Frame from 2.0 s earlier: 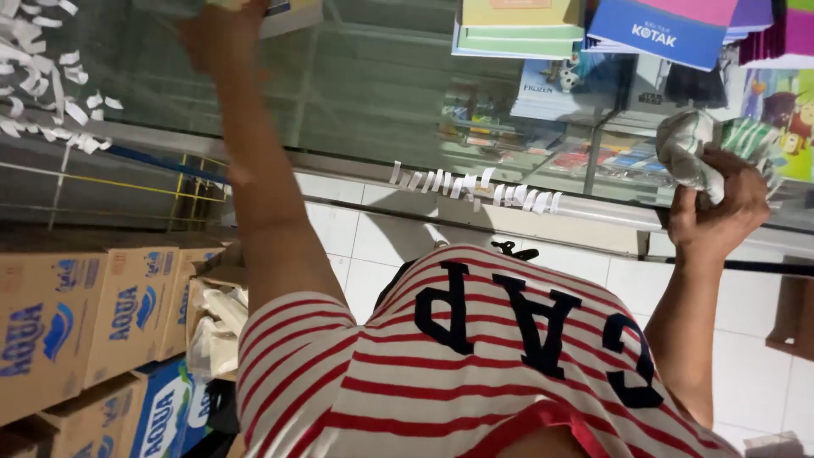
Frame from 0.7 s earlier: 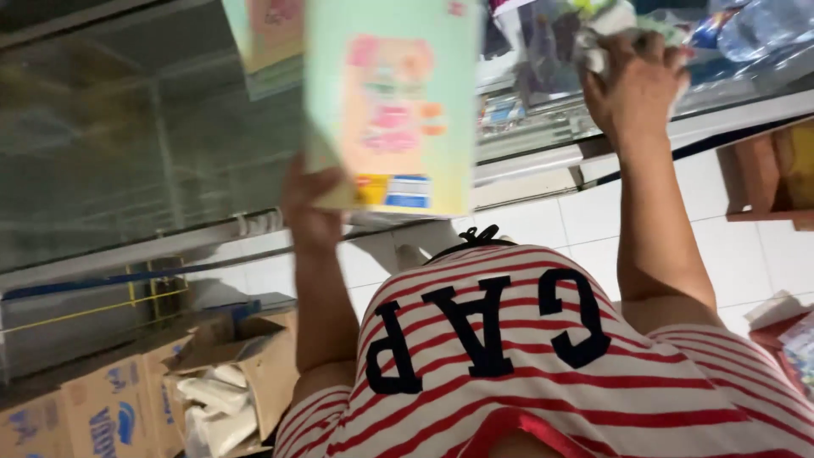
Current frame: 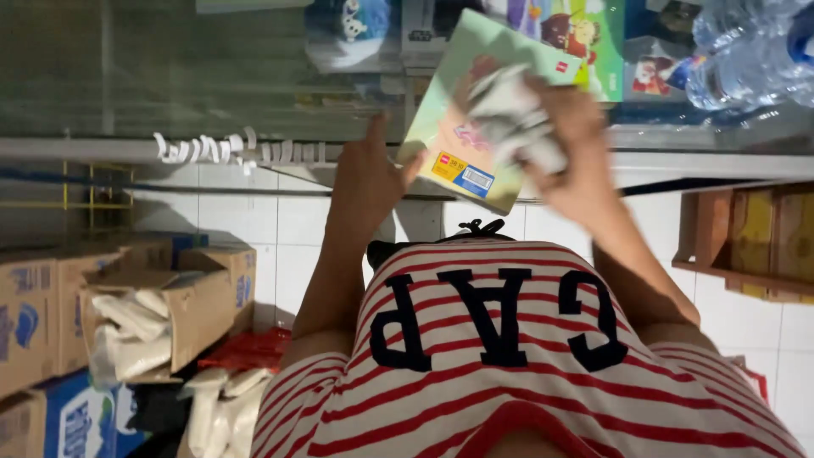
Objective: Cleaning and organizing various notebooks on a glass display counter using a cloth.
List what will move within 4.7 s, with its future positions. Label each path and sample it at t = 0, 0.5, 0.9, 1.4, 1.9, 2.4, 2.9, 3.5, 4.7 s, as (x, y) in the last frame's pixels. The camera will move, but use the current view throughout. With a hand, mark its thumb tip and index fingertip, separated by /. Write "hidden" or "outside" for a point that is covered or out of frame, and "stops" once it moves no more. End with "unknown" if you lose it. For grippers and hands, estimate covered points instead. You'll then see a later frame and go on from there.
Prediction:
white cloth with green stripes: (511, 114) (502, 35) (516, 34) (587, 52) (464, 96) (452, 49) (556, 34) (611, 99) (611, 99)
plastic-wrapped pack of pastel notebooks: (490, 112) (466, 105) (469, 98) (461, 102) (450, 111) (429, 117) (444, 105) (433, 74) (483, 137)
left hand: (425, 157)/(384, 114) (407, 156)/(398, 137) (410, 156)/(392, 126) (458, 165)/(467, 151) (387, 130)/(398, 116) (372, 132)/(381, 117) (377, 136)/(387, 134) (412, 162)/(385, 170) (425, 179)/(429, 147)
right hand: (517, 149)/(522, 95) (494, 54)/(503, 12) (500, 74)/(517, 13) (576, 75)/(601, 31) (449, 151)/(464, 94) (434, 82)/(447, 38) (535, 61)/(553, 15) (511, 157)/(511, 118) (509, 193)/(519, 137)

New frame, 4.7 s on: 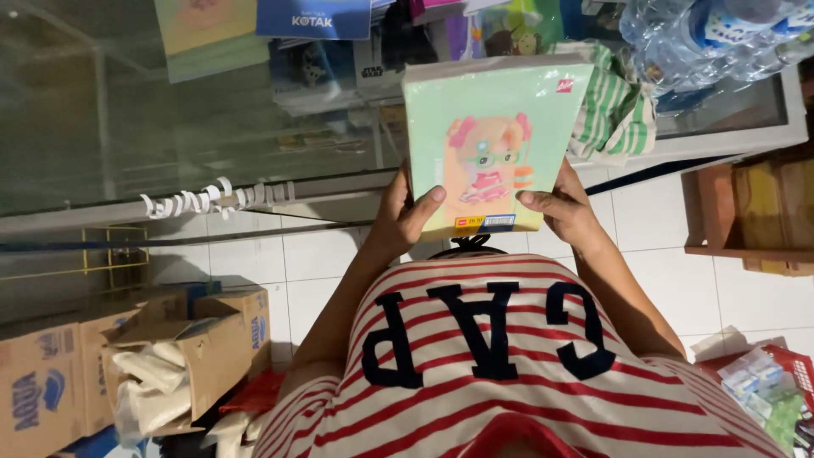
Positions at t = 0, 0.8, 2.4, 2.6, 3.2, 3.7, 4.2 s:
plastic-wrapped pack of pastel notebooks: (490, 146) (313, 293) (215, 146) (228, 139) (188, 63) (233, 73) (249, 63)
left hand: (440, 192)/(439, 162) (357, 280)/(335, 269) (343, 222)/(347, 210) (346, 218)/(339, 203) (254, 92)/(274, 108) (275, 93)/(280, 102) (287, 83)/(280, 111)
right hand: (521, 197)/(523, 143) (382, 289)/(372, 256) (272, 151)/(276, 138) (278, 141)/(280, 141) (338, 204)/(353, 218) (353, 236)/(351, 237) (354, 238)/(352, 241)

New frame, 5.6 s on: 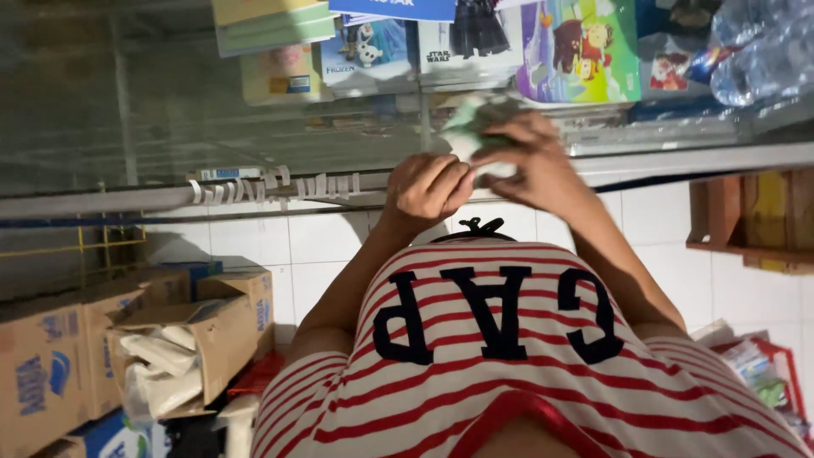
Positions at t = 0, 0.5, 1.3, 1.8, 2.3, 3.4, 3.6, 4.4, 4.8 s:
white cloth with green stripes: (477, 127) (617, 97) (644, 93) (520, 177) (543, 155) (476, 137) (517, 74) (465, 102) (452, 99)
green and yellow cartoon notebook: (265, 10) (296, 2) outside (170, 37) stops
left hand: (472, 179)/(468, 171) (379, 18)/(372, 16) (303, 3)/outside (530, 166)/(539, 128) (517, 164)/(536, 142) (329, 83)/(319, 81) (257, 61)/(278, 73) (373, 75)/(366, 50) (474, 157)/(479, 138)
right hand: (482, 177)/(482, 162) (583, 85)/(620, 60) (658, 73)/(684, 47) (543, 167)/(577, 159) (570, 158)/(588, 154) (603, 118)/(626, 87) (731, 47)/(734, 11) (554, 61)/(555, 31) (471, 90)/(489, 83)

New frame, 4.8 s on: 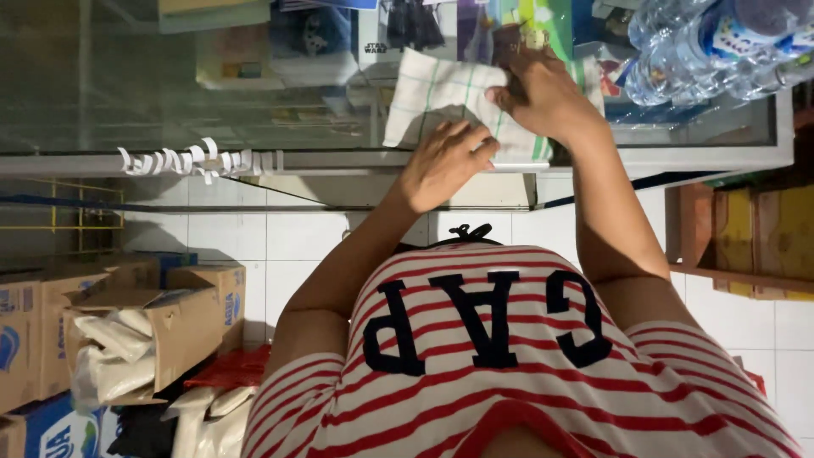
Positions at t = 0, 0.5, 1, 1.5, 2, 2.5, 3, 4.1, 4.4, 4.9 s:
white cloth with green stripes: (471, 104) (505, 140) (506, 183) (557, 110) (566, 88) (738, 93) (584, 65) (662, 86) (651, 88) (648, 79)
green and yellow cartoon notebook: (210, 8) (210, 8) (210, 8) outside outside (572, 134) (558, 138) (540, 149) (414, 65) (168, 48)
left hand: (487, 164)/(493, 144) (452, 140)/(459, 132) (464, 124)/(484, 115) outside outside (493, 149)/(487, 143) (484, 169)/(481, 151) (465, 197)/(469, 186) (288, 139)/(302, 145) (133, 131)/(127, 121)
right hand: (489, 96)/(506, 90) (551, 117)/(556, 62) (539, 170)/(528, 139) (543, 102)/(592, 64) (521, 115)/(565, 68) (698, 127)/(723, 97) (575, 109)/(596, 54) (648, 115)/(649, 91) (643, 108)/(652, 88) (635, 94)/(643, 79)

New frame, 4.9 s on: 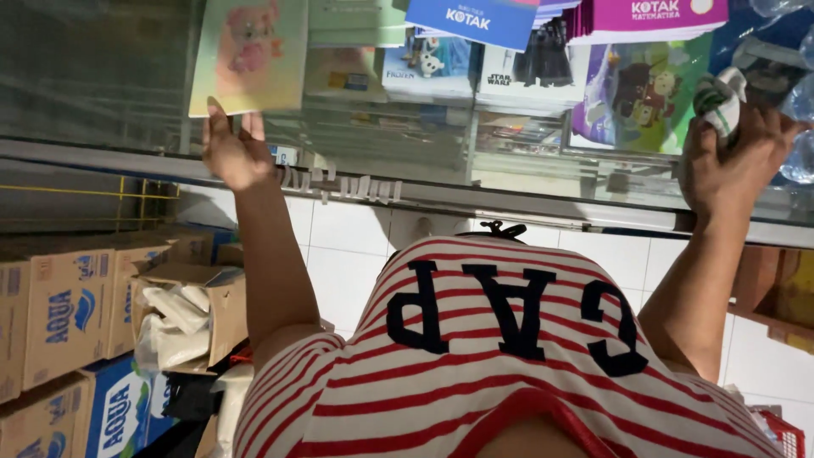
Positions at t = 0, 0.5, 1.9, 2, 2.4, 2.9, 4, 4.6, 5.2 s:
white cloth with green stripes: (720, 104) (719, 94) (652, 126) (560, 157) (677, 90) (578, 149) (688, 94) (714, 106) (739, 86)
green and yellow cartoon notebook: (252, 42) (201, 73) stops
purple and green cartoon notebook: (356, 15) (356, 15) (607, 167) (642, 153) (629, 142) (627, 139) (204, 86) (178, 72) (298, 70)
left hand: (213, 114)/(208, 105) (272, 46)/(243, 24) (562, 172)/(542, 150) (560, 185)/(536, 149) (534, 157)/(530, 138) (546, 210)/(558, 201) (180, 101)/(191, 126) (253, 47)/(232, 40) (365, 12)/outside
right hand: (705, 118)/(714, 104) (696, 125)/(725, 88) (644, 166)/(669, 124) (573, 190)/(568, 145) (663, 119)/(691, 79) (583, 177)/(604, 130) (686, 118)/(703, 79) (701, 127)/(712, 108) (724, 113)/(738, 95)

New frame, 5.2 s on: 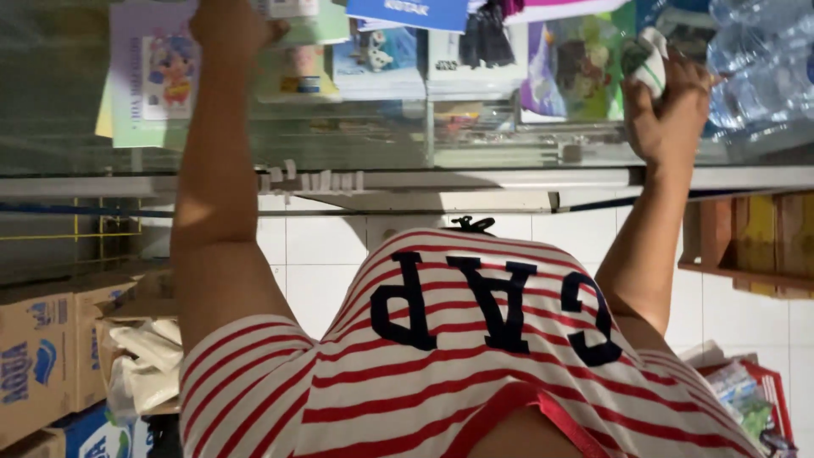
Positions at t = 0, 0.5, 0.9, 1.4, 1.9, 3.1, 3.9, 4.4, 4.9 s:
white cloth with green stripes: (646, 61) (658, 76) (460, 151) (630, 77) (456, 130) (665, 80) (674, 75) (528, 155) (616, 90)
purple and green cartoon notebook: (299, 13) (384, 37) (512, 170) (510, 141) (480, 157) (180, 112) (202, 106) stops
pink and blue cartoon notebook: hidden (280, 32) (280, 32) (280, 32) (280, 32) (280, 32) (314, 17) (566, 166) (536, 164)
left hand: (289, 29)/(239, 4) (327, 120)/(307, 102) (447, 181)/(442, 180) (450, 206)/(455, 201) (454, 221)/(459, 210) (187, 118)/(147, 123) (270, 35)/(268, 17) (487, 181)/(481, 181) (473, 178)/(468, 183)
right hand: (637, 88)/(647, 70) (642, 97)/(649, 85) (480, 172)/(467, 134) (619, 101)/(609, 88) (468, 147)/(456, 139) (661, 100)/(668, 127) (653, 99)/(691, 70) (535, 178)/(553, 133) (611, 113)/(632, 83)

